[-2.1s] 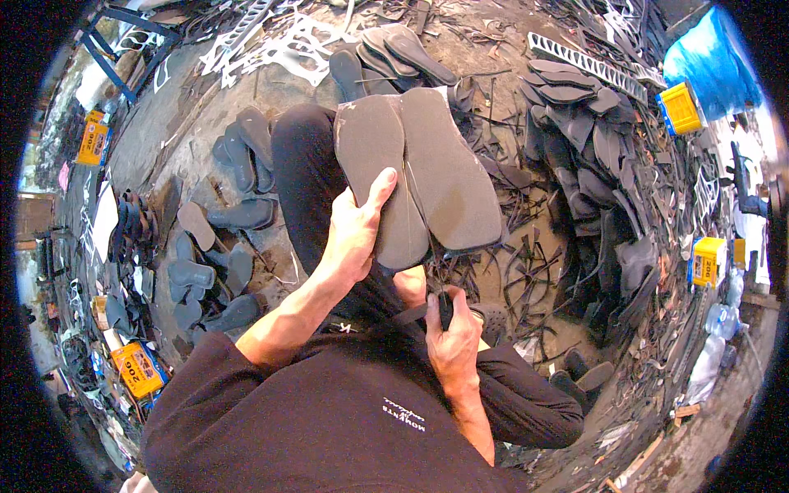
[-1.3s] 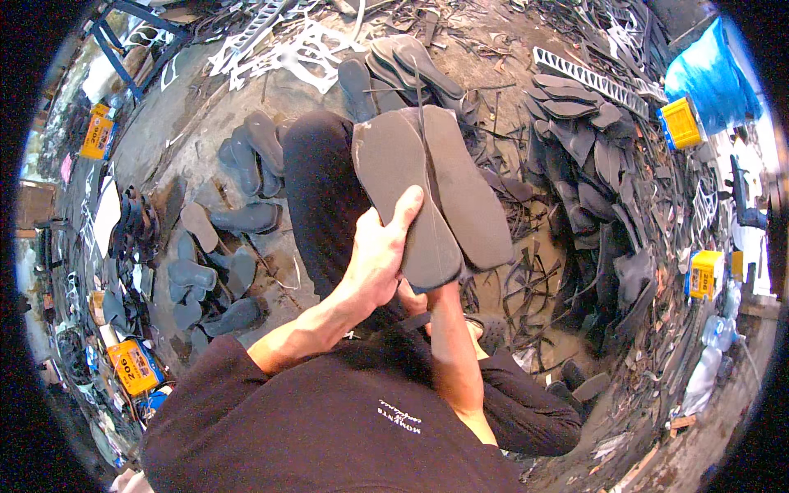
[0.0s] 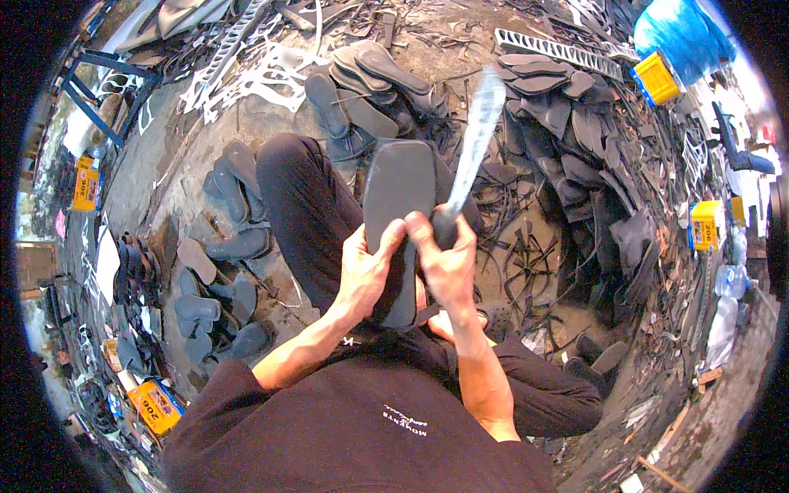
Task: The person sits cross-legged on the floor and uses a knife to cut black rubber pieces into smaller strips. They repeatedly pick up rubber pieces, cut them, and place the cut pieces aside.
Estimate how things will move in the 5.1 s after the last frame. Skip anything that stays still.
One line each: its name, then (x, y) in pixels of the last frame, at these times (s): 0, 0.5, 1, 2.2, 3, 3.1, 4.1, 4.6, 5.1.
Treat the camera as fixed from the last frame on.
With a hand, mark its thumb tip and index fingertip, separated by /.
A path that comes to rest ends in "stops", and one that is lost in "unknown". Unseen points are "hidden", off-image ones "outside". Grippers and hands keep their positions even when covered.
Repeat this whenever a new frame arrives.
long knife with black handle: (471, 158) (443, 225) (427, 284) hidden (431, 274) (430, 269) (423, 209) (447, 258) (454, 232)
black rubber sole: (397, 228) (402, 241) (394, 280) (426, 355) (362, 179) (363, 183) (380, 268) (404, 284) (422, 306)
left hand: (400, 226)/(404, 225) (400, 221)/(401, 223) (397, 194)/(404, 212) (477, 369)/(481, 343) (384, 193)/(385, 192) (386, 203)/(384, 201) (364, 229)/(377, 226) (419, 211)/(430, 232) (461, 284)/(463, 282)
right hand: (416, 213)/(422, 225) (405, 294)/(419, 289) (442, 334)/(443, 322) (490, 280)/(476, 294) (447, 307)/(446, 310) (443, 298)/(444, 305) (400, 281)/(403, 257) (459, 304)/(462, 297) (510, 299)/(509, 288)

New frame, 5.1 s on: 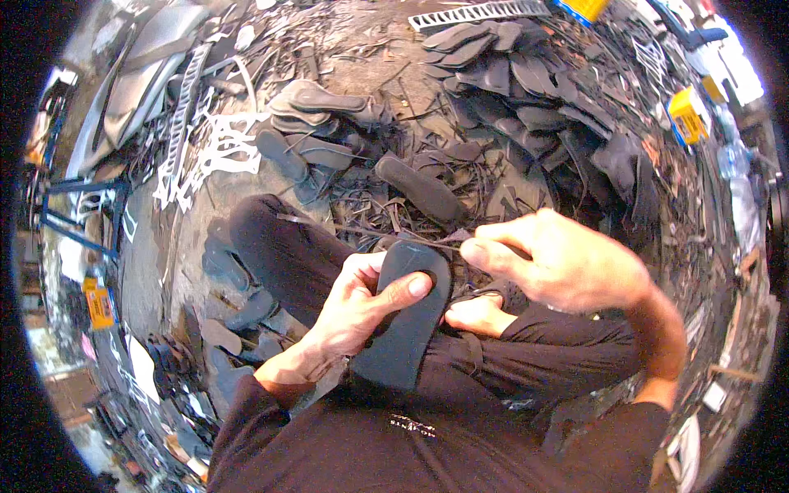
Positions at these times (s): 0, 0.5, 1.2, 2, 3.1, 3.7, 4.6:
long knife with black handle: (401, 237) (396, 250) (392, 261) (494, 163) (516, 220) (528, 208) (452, 242)
black rubber sole: (402, 314) (393, 275) (316, 208) (435, 226) hidden hidden hidden
black rubber sole: (420, 190) (420, 190) (420, 190) (420, 190) (420, 190) (448, 170) (434, 209)
left hand: (428, 281)/(436, 278) (359, 223)/(369, 230) (336, 230)/(343, 226) (407, 280)/(432, 284) (612, 252)/(603, 232) (421, 190)/(427, 153) (436, 198)/(445, 213)
right hand: (474, 281)/(481, 267) (477, 180)/(485, 209) (408, 284)/(412, 279) (456, 212)/(459, 212) (490, 220)/(478, 226) (501, 214)/(494, 220) (479, 284)/(480, 287)

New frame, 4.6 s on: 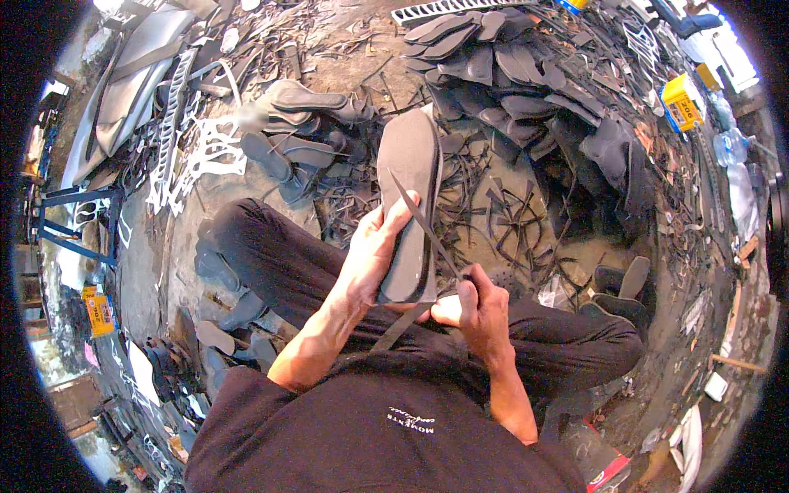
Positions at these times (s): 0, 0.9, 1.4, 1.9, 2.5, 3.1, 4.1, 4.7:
long knife with black handle: (432, 237) (431, 243) (469, 168) (409, 207) (474, 187) (393, 273) (365, 186) (429, 246)
black rubber sole: (408, 203) (393, 247) (385, 262) (382, 307) (313, 173) (297, 213) (364, 252) (386, 293)
left hand: (409, 192)/(421, 207) (371, 172)/(386, 184) (419, 240)/(417, 228) (425, 305)/(419, 287) (284, 183)/(287, 181) (319, 226)/(323, 225) (348, 266)/(360, 260) (375, 230)/(395, 236)
right hand: (460, 279)/(462, 282) (449, 276)/(441, 283) (486, 223)/(468, 254) (444, 259)/(449, 285) (493, 232)/(468, 267) (410, 300)/(418, 307) (366, 263)/(369, 247) (443, 289)/(456, 282)

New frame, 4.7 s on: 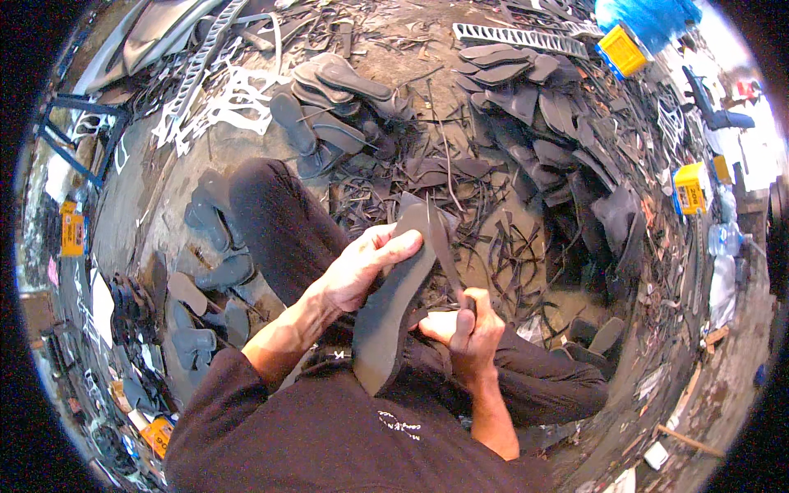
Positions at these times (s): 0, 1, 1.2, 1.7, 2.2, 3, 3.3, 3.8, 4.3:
long knife with black handle: (446, 261) (574, 195) (474, 192) (404, 265) (414, 192) (575, 302) (573, 285) (571, 272) (551, 266)
black rubber sole: (394, 296) (386, 226) (348, 181) (345, 198) (341, 209) (604, 344) stops
black rubber sole: hidden hidden hidden hidden hidden hidden hidden (473, 187) (454, 203)
black rubber sole: hidden hidden hidden hidden hidden hidden hidden (498, 206) (482, 223)
stack of black rubber sheets: hidden hidden hidden hidden hidden hidden hidden (516, 226) (494, 235)
left hand: (413, 234)/(425, 245) (401, 221)/(419, 205) (391, 201)/(385, 191) (360, 200)/(358, 196) (351, 225)/(355, 224) (507, 193)/(497, 192) (530, 171)/(516, 177) (474, 225)/(452, 221) (446, 225)/(439, 228)
right hand: (452, 305)/(461, 301) (514, 235)/(509, 235) (419, 248)/(426, 245) (423, 300)/(423, 299) (394, 250)/(386, 254) (548, 293)/(540, 289) (535, 286)/(529, 284) (533, 283)/(528, 281) (528, 277)/(511, 276)

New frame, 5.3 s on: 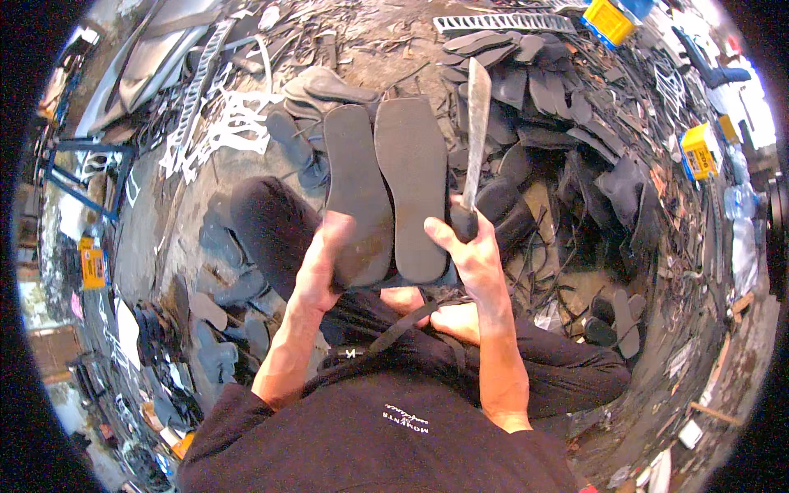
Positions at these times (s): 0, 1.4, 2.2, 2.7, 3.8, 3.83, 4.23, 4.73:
long knife with black handle: (475, 148) (331, 170) (413, 230) (438, 246) (435, 176) (422, 182) (397, 266) (362, 203)
black rubber sole: (357, 195) (312, 213) (375, 274) (388, 291) (322, 191) (329, 188) (322, 200) (332, 217)
black rubber sole: (414, 187) (386, 174) (455, 199) stops
left hand: (332, 207)/(365, 207) (329, 220)/(332, 216) (358, 209)/(379, 213) (400, 240)/(419, 236) (335, 201)/(340, 199) (345, 204)/(348, 203) (336, 220)/(345, 216) (353, 253)/(358, 243)
right hand: (432, 222)/(442, 205) (374, 246)/(372, 218) (419, 293)/(416, 282) (464, 297)/(480, 278) (481, 225)/(457, 254) (460, 241)/(444, 262) (420, 299)/(423, 304) (362, 217)/(374, 213)

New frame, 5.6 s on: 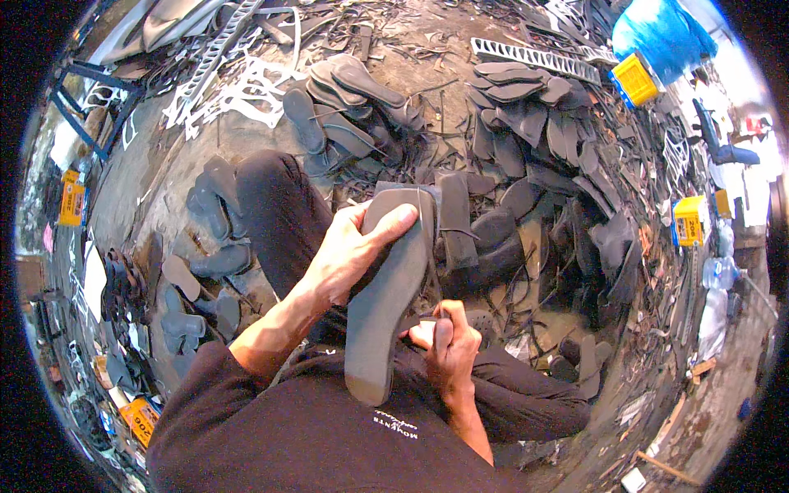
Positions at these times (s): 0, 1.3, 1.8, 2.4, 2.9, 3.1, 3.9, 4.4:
long knife with black handle: (433, 271) hidden (444, 204) (400, 277) (447, 209) (507, 235) (594, 327) (564, 288)
black rubber sole: (387, 290) (467, 297) (335, 151) (335, 189) (400, 275) (442, 266) (581, 301) (588, 355)
black rubber sole: (456, 219) (456, 219) (456, 219) (456, 219) (456, 219) (456, 219) (456, 219) (449, 194)
left hand: (412, 211)/(416, 216) (467, 254)/(459, 254) (358, 194)/(352, 180) (355, 204)/(351, 198) (371, 248)/(392, 220) (409, 245)/(411, 221) (470, 253)/(456, 239) (458, 224)/(426, 205)
right hand: (440, 309)/(434, 308) (563, 235)/(533, 264) (461, 255)/(434, 283) (411, 300)/(411, 311) (441, 252)/(420, 253) (462, 271)/(466, 261) (574, 317)/(563, 314) (551, 293)/(528, 287)

